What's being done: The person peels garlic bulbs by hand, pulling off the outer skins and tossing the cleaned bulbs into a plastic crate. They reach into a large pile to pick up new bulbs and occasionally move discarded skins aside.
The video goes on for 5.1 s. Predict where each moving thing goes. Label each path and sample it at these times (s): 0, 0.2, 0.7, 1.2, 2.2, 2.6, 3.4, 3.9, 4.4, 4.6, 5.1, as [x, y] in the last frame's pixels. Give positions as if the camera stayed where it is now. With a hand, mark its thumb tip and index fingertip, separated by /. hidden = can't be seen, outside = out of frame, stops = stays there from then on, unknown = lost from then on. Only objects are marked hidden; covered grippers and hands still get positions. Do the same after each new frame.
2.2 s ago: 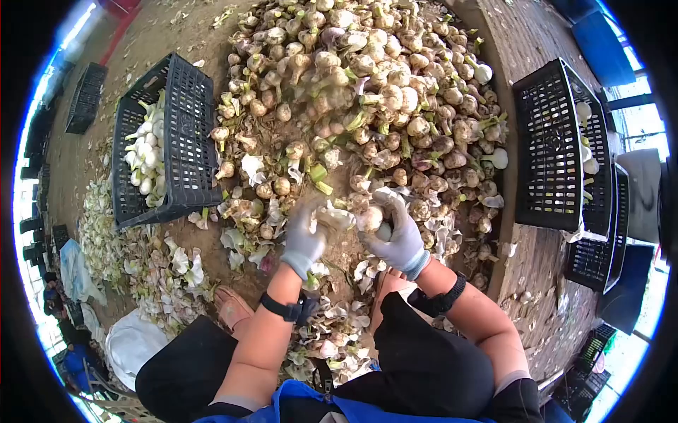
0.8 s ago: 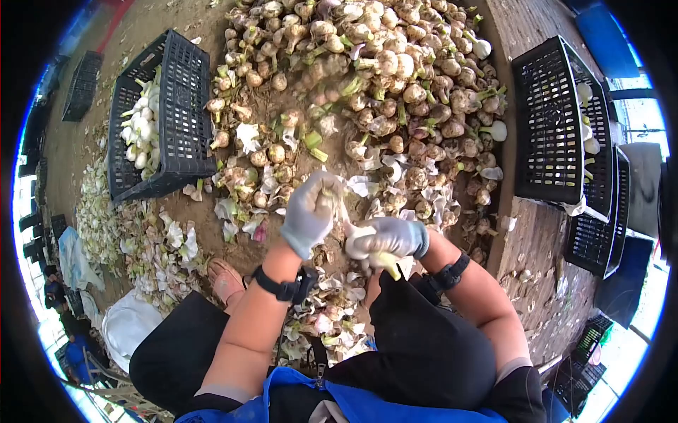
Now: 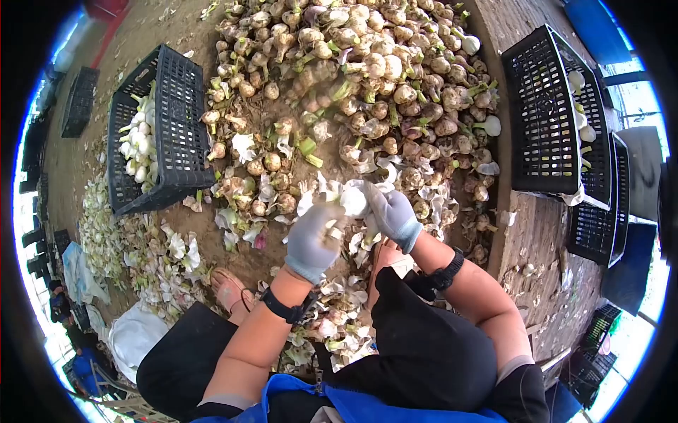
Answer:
garlic bulb with short stem: [353, 200] [324, 199] [339, 211] [350, 208] hidden hidden hidden hidden hidden hidden hidden
small garlic bulb with green stem: hidden hidden hidden hidden [283, 160] [340, 191] [353, 202] [366, 195] stops
left hand: [344, 220]/[343, 216] [306, 212]/[307, 203] [328, 221]/[335, 212] [341, 215]/[348, 200] [281, 157]/[283, 152] [305, 174]/[309, 162] [336, 198]/[332, 177] [344, 207]/[344, 197] [347, 205]/[346, 193] [345, 199]/[344, 189] [328, 197]/[337, 195]
right hand: [362, 192]/[359, 207] [404, 160]/[398, 164] [355, 217]/[359, 200] [370, 194]/[359, 178] [364, 236]/[354, 219] [335, 204]/[344, 181] [346, 217]/[362, 185] [386, 180]/[360, 191] [367, 193]/[358, 186] [370, 196]/[361, 188] [395, 186]/[360, 194]

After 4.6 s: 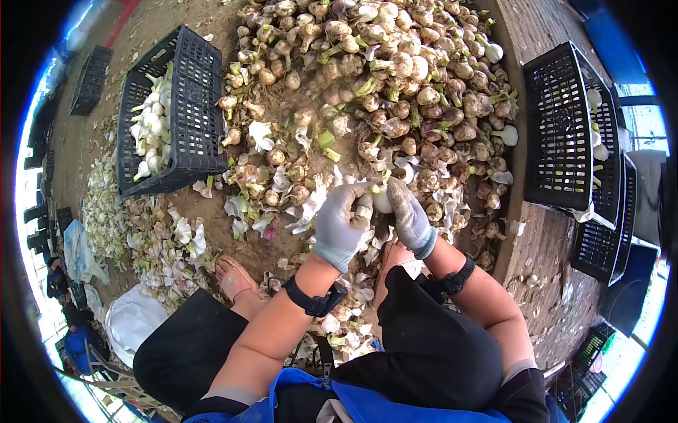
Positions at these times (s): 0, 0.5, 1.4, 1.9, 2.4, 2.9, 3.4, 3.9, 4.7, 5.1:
small garlic bulb with green stem: [383, 199] [388, 196] [377, 196] [368, 201] [362, 193] [346, 195] [349, 203] [346, 209] hidden hidden
round garlic bulb: [275, 157] [275, 157] [275, 157] [275, 157] [275, 157] [275, 157] [275, 157] [275, 157] [317, 181] [338, 193]
left hand: [366, 196]/[366, 187] [351, 194]/[360, 192] [357, 203]/[356, 188] [343, 210]/[340, 183] [354, 216]/[353, 211] [332, 209]/[320, 209] [343, 222]/[331, 220] [330, 215]/[321, 211] [277, 171]/[270, 156] [339, 200]/[337, 183]
right hand: [389, 195]/[379, 187] [419, 188]/[382, 193] [387, 191]/[383, 186] [376, 211]/[381, 198] [377, 204]/[382, 197] [400, 192]/[405, 187] [382, 202]/[392, 200] [409, 219]/[410, 182] [376, 226]/[368, 218] [360, 198]/[354, 185]

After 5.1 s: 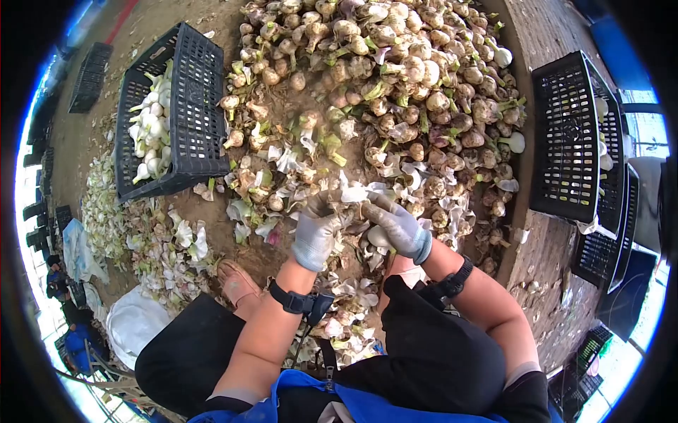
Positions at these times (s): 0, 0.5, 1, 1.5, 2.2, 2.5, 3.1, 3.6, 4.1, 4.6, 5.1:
round garlic bulb: [350, 207] [376, 221] [378, 218] [385, 277] [372, 216] [371, 220] [365, 214] [369, 217] [370, 227] [381, 236] [181, 159]
peeled white garlic bulb: [379, 237] [390, 233] [397, 256] [405, 282] hidden hidden hidden hidden hidden [400, 223] hidden
left hand: [348, 211]/[346, 193] [355, 206]/[359, 189] [351, 216]/[360, 200] [331, 216]/[338, 210] [363, 242]/[363, 228] [358, 242]/[360, 235] [352, 231]/[345, 225] [351, 227]/[348, 222] [350, 232]/[354, 225] [364, 234]/[372, 218] [168, 172]/[179, 148]
right hand: [369, 208]/[361, 193] [376, 229]/[379, 216] [374, 226]/[378, 207] [392, 252]/[381, 281] [372, 226]/[370, 207] [381, 229]/[381, 225] [376, 226]/[386, 219] [383, 227]/[387, 222] [385, 223]/[378, 194] [406, 201]/[393, 190] [383, 215]/[375, 193]

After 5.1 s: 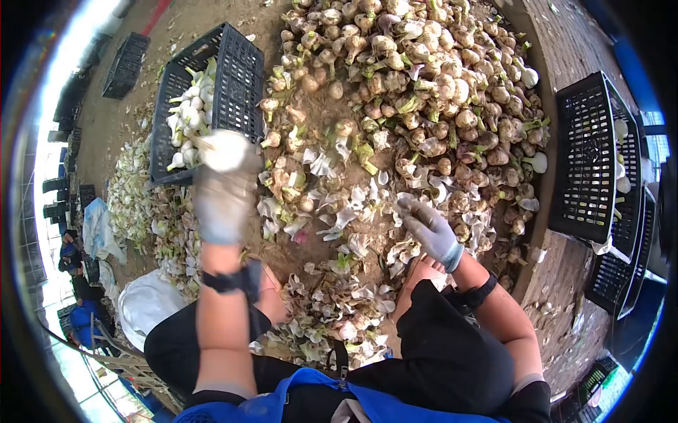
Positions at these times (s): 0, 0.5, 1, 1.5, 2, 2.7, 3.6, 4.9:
large garlic bulb with green stem: [309, 82] [339, 112] [370, 146] [407, 200] [418, 201] [413, 229] [405, 223] [391, 229]
left hand: [212, 159]/[224, 139] [300, 93]/[295, 79] [354, 150]/[356, 141] [392, 183]/[393, 170] [386, 209]/[391, 191] [395, 230]/[402, 208] [386, 233]/[387, 209] [371, 235]/[374, 219]
right hand: [409, 221]/[403, 200] [408, 243]/[400, 228] [402, 209]/[401, 185] [398, 220]/[415, 182] [441, 184]/[413, 189] [416, 220]/[412, 193] [409, 216]/[406, 196] [429, 217]/[419, 227]

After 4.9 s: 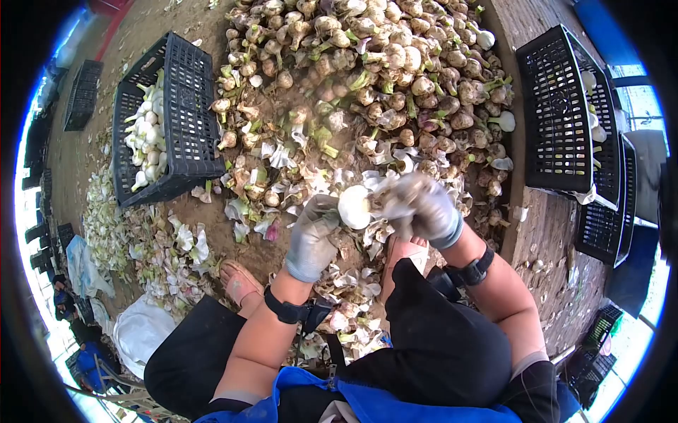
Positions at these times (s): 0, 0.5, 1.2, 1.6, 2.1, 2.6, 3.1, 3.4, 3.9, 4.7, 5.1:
garlic bulb with long stem: [271, 199] [271, 199] [271, 199] [271, 199] [267, 199] [306, 214] [377, 189] [388, 191] [425, 254] hidden outside
peeled white garlic bulb: hidden hidden hidden hidden [390, 238] [395, 227] [401, 212] [406, 201] hidden hidden hidden
left hand: [336, 218]/[336, 201] [334, 213]/[351, 203] [333, 217]/[354, 210] [335, 223]/[341, 208] [275, 210]/[269, 190] [307, 227]/[304, 201] [351, 200]/[361, 175] [368, 193]/[363, 162] [395, 259]/[389, 190] unknown
right hand: [392, 188]/[385, 202] [369, 217]/[363, 199] [395, 178]/[373, 191] [380, 211]/[371, 180] [378, 224]/[368, 215] [368, 230]/[361, 213] [373, 206]/[376, 178] [382, 210]/[400, 173] [398, 255]/[444, 225] unknown

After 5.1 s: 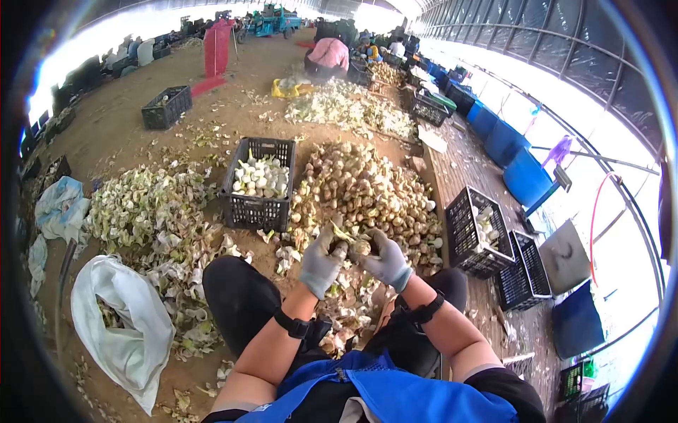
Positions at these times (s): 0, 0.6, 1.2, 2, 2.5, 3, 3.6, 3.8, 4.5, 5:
garlic bulb with long stem: [360, 247] [366, 242] [368, 268] [369, 258] [366, 249] [368, 246] [355, 252] [365, 250] [365, 249] [361, 266]
left hand: [341, 248]/[340, 220] [350, 250]/[355, 236] [354, 264]/[357, 260] [369, 263]/[364, 250] [357, 258]/[357, 251] [358, 266]/[362, 256] [340, 248]/[338, 245] [344, 251]/[342, 245] [352, 254]/[348, 250] [344, 267]/[353, 262]
right hand: [354, 257]/[362, 234] [374, 240]/[357, 244] [375, 271]/[353, 275] [369, 257]/[363, 257] [366, 263]/[369, 266] [366, 260]/[368, 266] [382, 253]/[381, 256] [368, 256]/[362, 256] [368, 262]/[368, 264] [388, 251]/[375, 249]

